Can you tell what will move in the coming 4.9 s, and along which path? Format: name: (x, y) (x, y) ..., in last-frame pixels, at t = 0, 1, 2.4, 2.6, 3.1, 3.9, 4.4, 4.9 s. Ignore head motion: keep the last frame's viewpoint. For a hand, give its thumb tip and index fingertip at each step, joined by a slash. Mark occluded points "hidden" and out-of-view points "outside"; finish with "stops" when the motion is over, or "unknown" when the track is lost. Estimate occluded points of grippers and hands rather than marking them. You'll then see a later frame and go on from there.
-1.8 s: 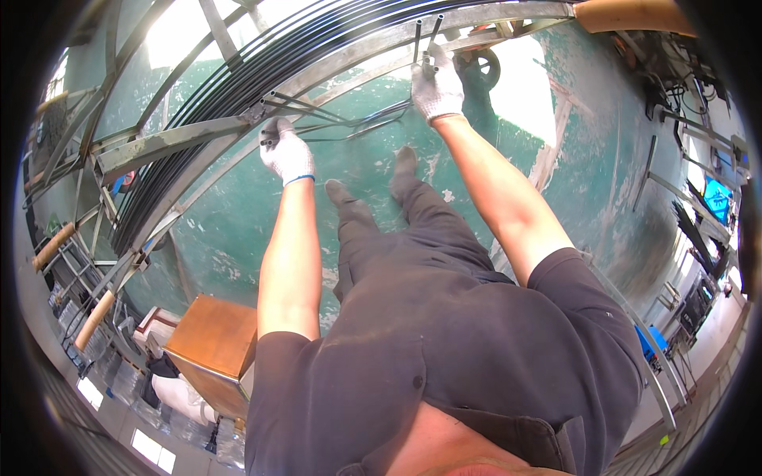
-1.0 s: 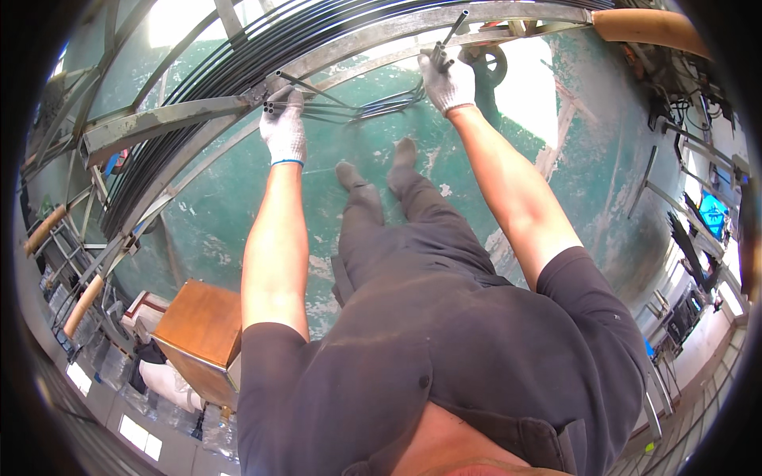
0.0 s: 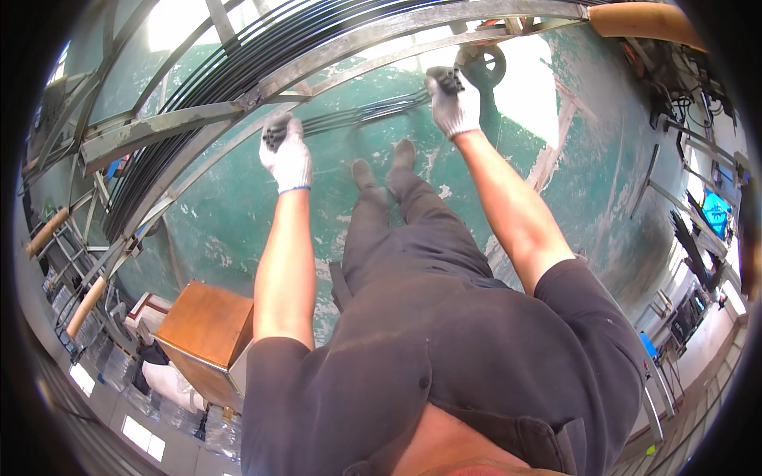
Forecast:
left hand: (298, 119)/(292, 113) (323, 136)/(315, 124) (298, 88)/(291, 87) (299, 94)/(291, 94) (308, 119)/(306, 132) (314, 101)/(309, 97) (315, 95)/(309, 92) (309, 93)/(306, 95)
right hand: (429, 78)/(431, 72) (463, 120)/(464, 102) (431, 56)/(443, 53) (433, 63)/(445, 62) (443, 89)/(443, 91) (626, 279)/(610, 264) (452, 92)/(474, 80) (431, 54)/(437, 50)

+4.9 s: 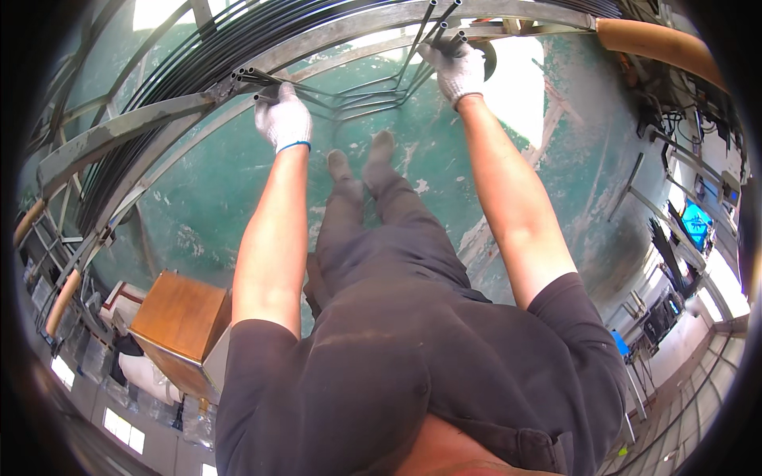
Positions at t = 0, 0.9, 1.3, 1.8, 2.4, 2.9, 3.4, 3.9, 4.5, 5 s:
bundle of U-shaped dark metal tubes: (367, 101) (374, 102) (375, 104) (365, 110) (360, 116) (362, 113) (361, 106) (357, 101) stops
left hand: (287, 84)/(284, 86) (293, 70)/(286, 80) (309, 112)/(306, 113) (316, 153)/(313, 152) (320, 166)/(318, 165) (291, 129)/(291, 133) (282, 112)/(280, 116) (278, 112)/(275, 116) (279, 79)/(267, 86) (286, 82)/(273, 83)
right hand: (422, 50)/(429, 45) (435, 104)/(436, 93) (442, 85)/(449, 68) (441, 67)/(445, 58) (454, 86)/(452, 80) (438, 67)/(437, 62) (430, 57)/(431, 54) (427, 72)/(441, 43) (398, 31)/(430, 24) (412, 33)/(425, 35)

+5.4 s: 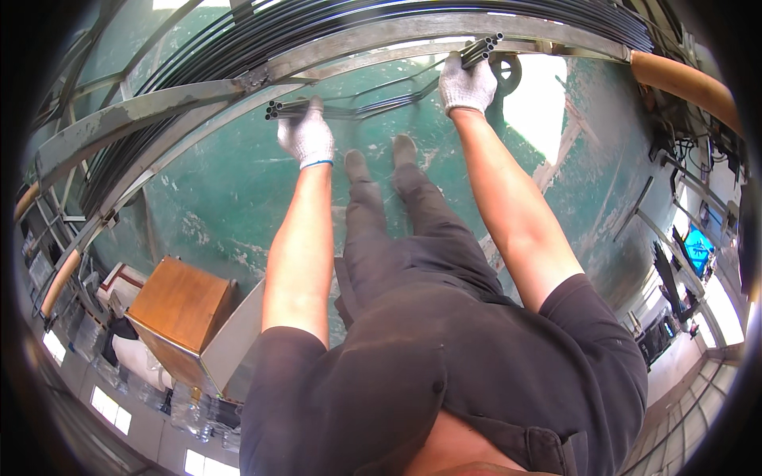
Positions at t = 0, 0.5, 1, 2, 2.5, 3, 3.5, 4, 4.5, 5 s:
left hand: (318, 97)/(305, 99) (313, 94)/(302, 94) (307, 72)/(297, 75) (318, 113)/(309, 105) (318, 115)/(310, 106) (317, 115)/(309, 106) (323, 122)/(313, 114) (312, 119)/(302, 114) (316, 126)/(307, 119) (314, 126)/(301, 114)
right hand: (454, 54)/(461, 57) (453, 51)/(463, 53) (451, 41)/(462, 46) (446, 95)/(461, 81) (449, 96)/(468, 78) (443, 80)/(463, 71) (455, 86)/(465, 72) (455, 99)/(462, 88) (456, 101)/(459, 91) (456, 93)/(462, 85)

